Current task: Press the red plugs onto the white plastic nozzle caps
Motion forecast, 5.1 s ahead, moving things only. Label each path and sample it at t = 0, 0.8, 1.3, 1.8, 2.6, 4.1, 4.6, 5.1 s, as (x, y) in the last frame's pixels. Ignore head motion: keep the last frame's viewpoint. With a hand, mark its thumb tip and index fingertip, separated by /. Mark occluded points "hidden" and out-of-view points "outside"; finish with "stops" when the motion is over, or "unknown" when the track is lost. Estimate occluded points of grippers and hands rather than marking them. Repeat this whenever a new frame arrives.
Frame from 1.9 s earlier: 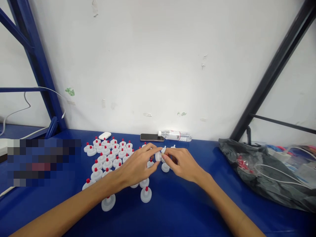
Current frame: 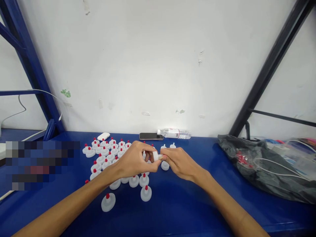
white plastic nozzle cap: (156, 156) (149, 152) (153, 156) (156, 159) (177, 176) stops
white plastic nozzle cap: (146, 194) (146, 194) (146, 194) (146, 194) (148, 191) (159, 154) (157, 156) (156, 156)
small red plug: (147, 188) (147, 188) (147, 188) (147, 188) hidden hidden (161, 149) hidden
left hand: (159, 162)/(152, 167) (148, 154)/(151, 152) (157, 162)/(159, 154) (160, 165)/(162, 148) (159, 190)/(144, 191) (157, 159)/(156, 150) (158, 162)/(159, 153) (155, 160)/(160, 150)
right hand: (161, 155)/(168, 163) (177, 137)/(183, 151) (178, 151)/(179, 152) (161, 155)/(163, 160) (169, 157)/(184, 163) (159, 156)/(156, 160) (158, 156)/(163, 168) (160, 154)/(170, 164)

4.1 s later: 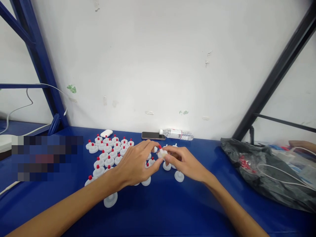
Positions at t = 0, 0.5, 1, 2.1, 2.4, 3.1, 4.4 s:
white plastic nozzle cap: (162, 154) (160, 155) (159, 155) (160, 156) (159, 155) (155, 158) (159, 179)
left hand: (160, 159)/(159, 149) (161, 162)/(162, 153) (158, 160)/(163, 149) (165, 161)/(160, 166) (166, 158)/(160, 168) (161, 164)/(160, 157) (155, 172)/(146, 177)
right hand: (162, 156)/(159, 159) (161, 156)/(166, 168) (163, 154)/(172, 164) (166, 153)/(168, 163) (165, 153)/(163, 162) (182, 151)/(180, 150) (180, 148)/(178, 150)

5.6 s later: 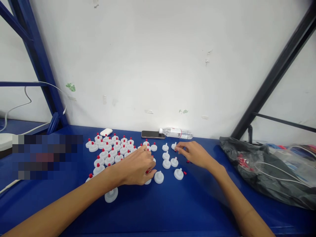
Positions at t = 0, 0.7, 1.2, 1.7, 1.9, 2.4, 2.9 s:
white plastic nozzle cap: (148, 180) (148, 180) (148, 180) (148, 179) (149, 177) (149, 159) (151, 162)
left hand: (155, 171)/(145, 174) (154, 172)/(144, 175) (157, 170)/(148, 174) (156, 169)/(146, 175) (157, 164)/(147, 170) (151, 142)/(143, 156) (150, 144)/(145, 158)
right hand: (177, 148)/(176, 152) (177, 147)/(177, 153) (176, 147)/(175, 151) (176, 147)/(175, 150) (176, 147)/(174, 150) (157, 163)/(155, 152) (152, 168)/(154, 163)

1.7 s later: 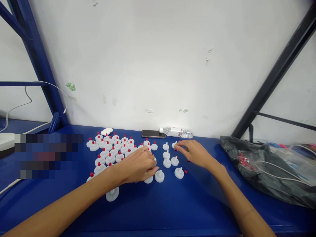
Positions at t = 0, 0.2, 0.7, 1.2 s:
white plastic nozzle cap: (149, 178) (151, 176) (151, 159) (153, 161)
left hand: (157, 168)/(146, 174) (158, 163)/(148, 169) (152, 141)/(144, 155) (151, 143)/(146, 157)
right hand: (177, 146)/(175, 150) (177, 146)/(174, 149) (158, 162)/(156, 151) (153, 167)/(155, 162)

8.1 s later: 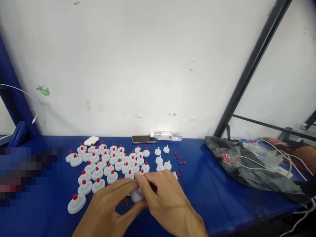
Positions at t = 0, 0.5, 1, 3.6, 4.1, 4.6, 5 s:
white plastic nozzle cap: hidden (141, 186) (141, 186) (141, 186) (142, 190) (144, 195) (144, 189)
white plastic nozzle cap: (138, 194) (155, 214) (155, 202) (162, 185) stops
white plastic nozzle cap: (146, 153) (146, 153) (146, 153) (152, 205) (151, 195) (155, 188) (155, 188)
small red plug: hidden (142, 181) (142, 181) (142, 181) (143, 186) (144, 191) (144, 192)
left hand: (145, 195)/(148, 188) (156, 217)/(161, 206) (151, 207)/(153, 214) (143, 198)/(150, 182) unknown
right hand: (136, 177)/(144, 201) (200, 161)/(203, 172) (179, 155)/(175, 159) (183, 160)/(178, 160) (151, 204)/(145, 198) (140, 208)/(143, 197) (143, 201)/(135, 181)

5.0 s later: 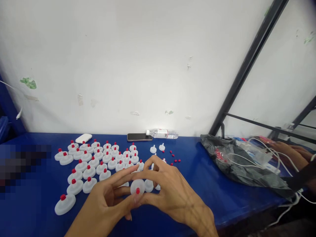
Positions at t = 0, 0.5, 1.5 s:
white plastic nozzle cap: (138, 188) (130, 187) (128, 209)
small red plug: (138, 191) (140, 181) hidden
left hand: (140, 197)/(138, 168) (140, 194)/(142, 176) (137, 198)/(139, 219)
right hand: (136, 200)/(127, 180) (138, 207)/(131, 177) (177, 157)/(177, 169)

